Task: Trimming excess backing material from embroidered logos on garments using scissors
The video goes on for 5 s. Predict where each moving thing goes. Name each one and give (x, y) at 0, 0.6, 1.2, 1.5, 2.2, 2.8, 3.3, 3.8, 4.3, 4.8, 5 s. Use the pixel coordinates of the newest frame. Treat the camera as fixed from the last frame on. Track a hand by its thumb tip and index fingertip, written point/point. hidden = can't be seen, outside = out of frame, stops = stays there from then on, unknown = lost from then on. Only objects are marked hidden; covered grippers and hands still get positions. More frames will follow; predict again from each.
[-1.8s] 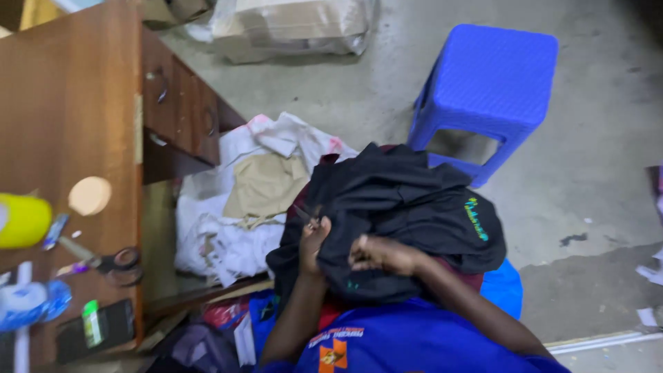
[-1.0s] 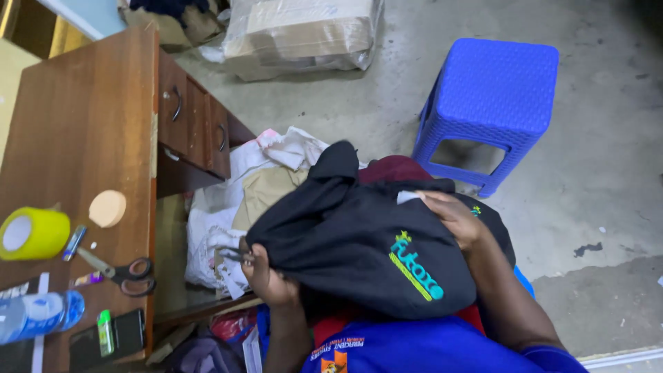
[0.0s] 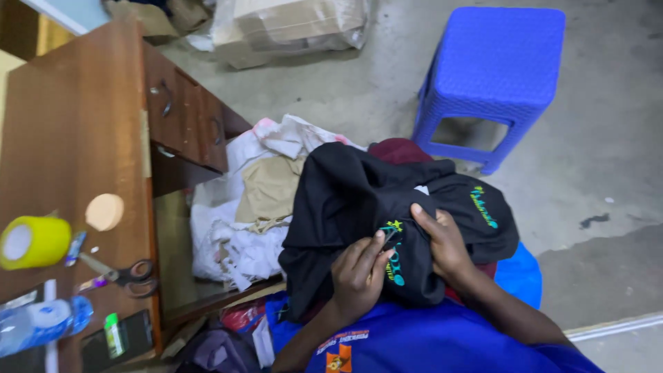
right hand: (411, 210)/(397, 210) (404, 214)/(405, 203) (406, 215)/(403, 205) (408, 214)/(404, 204) (408, 218)/(403, 205) (409, 217)/(407, 203) stops

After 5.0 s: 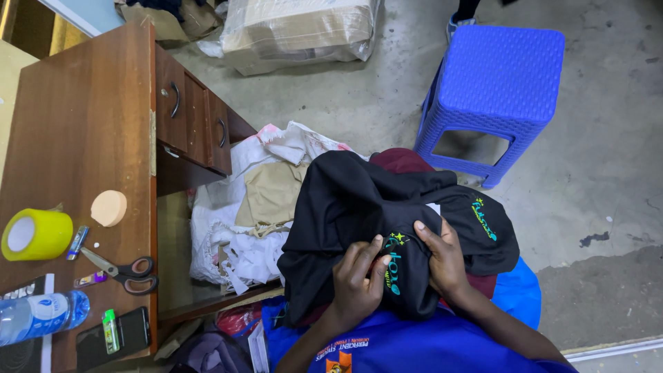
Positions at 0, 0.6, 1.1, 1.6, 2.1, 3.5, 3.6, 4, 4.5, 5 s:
right hand: (417, 224)/(413, 213) (417, 224)/(413, 214) (417, 225)/(413, 213) (417, 226)/(414, 217) (415, 227)/(410, 214) (404, 234)/(410, 219) (404, 234)/(410, 219) (404, 234)/(411, 223) (404, 235)/(410, 221) (425, 220)/(401, 218)

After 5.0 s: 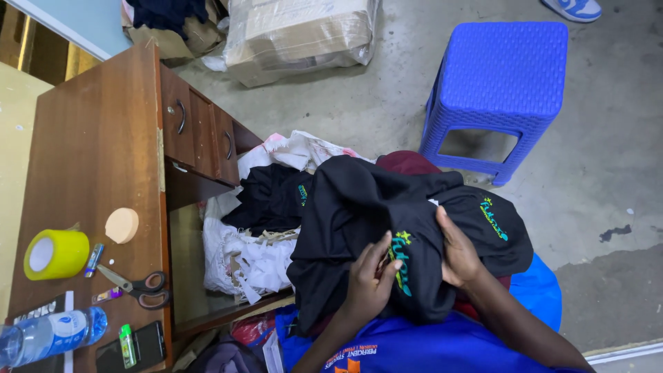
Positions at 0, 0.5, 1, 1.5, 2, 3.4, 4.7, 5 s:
left hand: (399, 262)/(390, 235) (386, 261)/(386, 232) (399, 276)/(395, 254) (398, 277)/(394, 254) (396, 273)/(394, 255) (394, 274)/(387, 254) stops
right hand: (430, 220)/(406, 219) (428, 228)/(414, 221) (430, 218)/(415, 217) (430, 216)/(414, 216) (430, 220)/(414, 219) (428, 222)/(413, 220) (427, 227)/(415, 228) (426, 226)/(412, 231)

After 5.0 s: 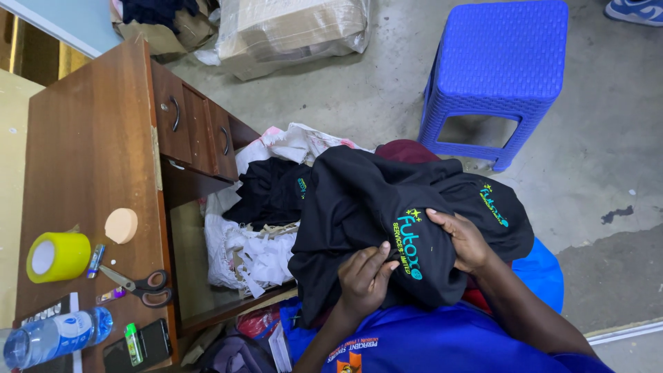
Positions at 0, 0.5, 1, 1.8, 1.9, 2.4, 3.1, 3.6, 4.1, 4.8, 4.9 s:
small thread snips: (378, 265) (379, 267) (381, 268) (380, 267) (379, 265) (382, 265) (381, 269) (380, 251) (377, 259) (374, 270) (374, 271)

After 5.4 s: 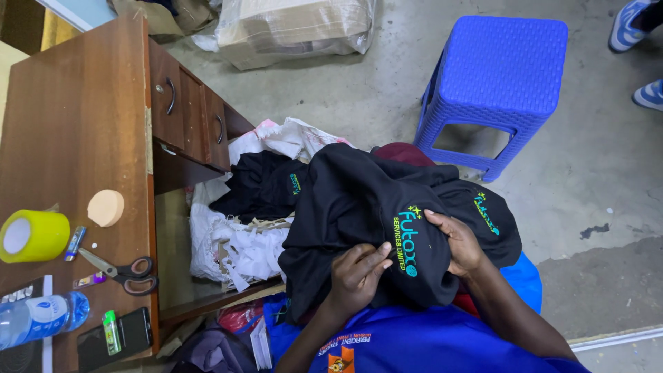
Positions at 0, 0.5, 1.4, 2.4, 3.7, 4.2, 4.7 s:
black garment with embroidered logo: (360, 223) (359, 222) (370, 223) (337, 216) (343, 228) (337, 232) (339, 224)
small thread snips: (376, 266) (375, 266) hidden (136, 330) stops
left hand: (390, 259)/(389, 245) (391, 274)/(389, 245) (291, 231)/(291, 223) (331, 266)/(337, 248) (349, 221)/(354, 225) (386, 242)/(385, 232) (388, 275)/(392, 272)
right hand: (426, 215)/(407, 218) (419, 217)/(403, 220) (425, 251)/(407, 221) (399, 285)/(400, 285) (447, 215)/(440, 214) (414, 241)/(412, 235) (394, 229)/(405, 251)

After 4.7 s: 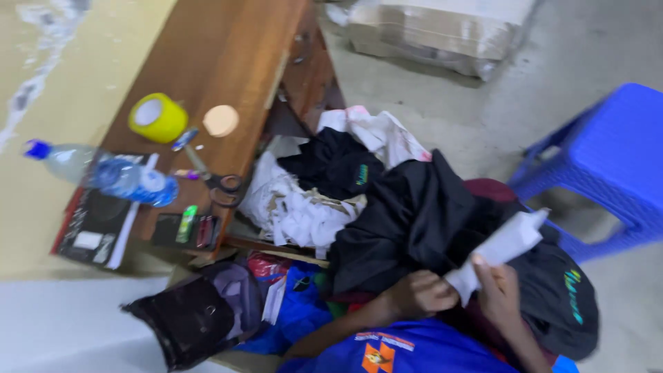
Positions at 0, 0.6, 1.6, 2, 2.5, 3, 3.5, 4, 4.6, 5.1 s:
black garment with embroidered logo: (420, 228) (408, 227) (415, 229) (432, 228) (422, 229) (420, 232) (420, 235) (416, 233) (406, 227) (409, 223)
large black-handled scissors: (211, 180) (207, 176) (243, 171) (419, 261) (422, 290) (419, 295) (420, 301) (441, 280) (442, 282) (446, 270)
left hand: (447, 298)/(451, 297) (223, 184)/(216, 192) (252, 201)/(252, 196) (418, 305)/(424, 287) (411, 326)/(406, 315) (399, 327)/(407, 322) (392, 330)/(398, 327) (430, 314)/(435, 306) (443, 299)/(444, 294) (446, 287)/(445, 287)
right hand: (477, 259)/(477, 285) (432, 261)/(437, 270) (463, 248)/(458, 259) (471, 241)/(462, 249) (488, 228)/(479, 239) (505, 225)/(496, 240) (511, 219)/(515, 243) (498, 229)/(496, 239) (475, 247)/(485, 230) (469, 254)/(470, 239)

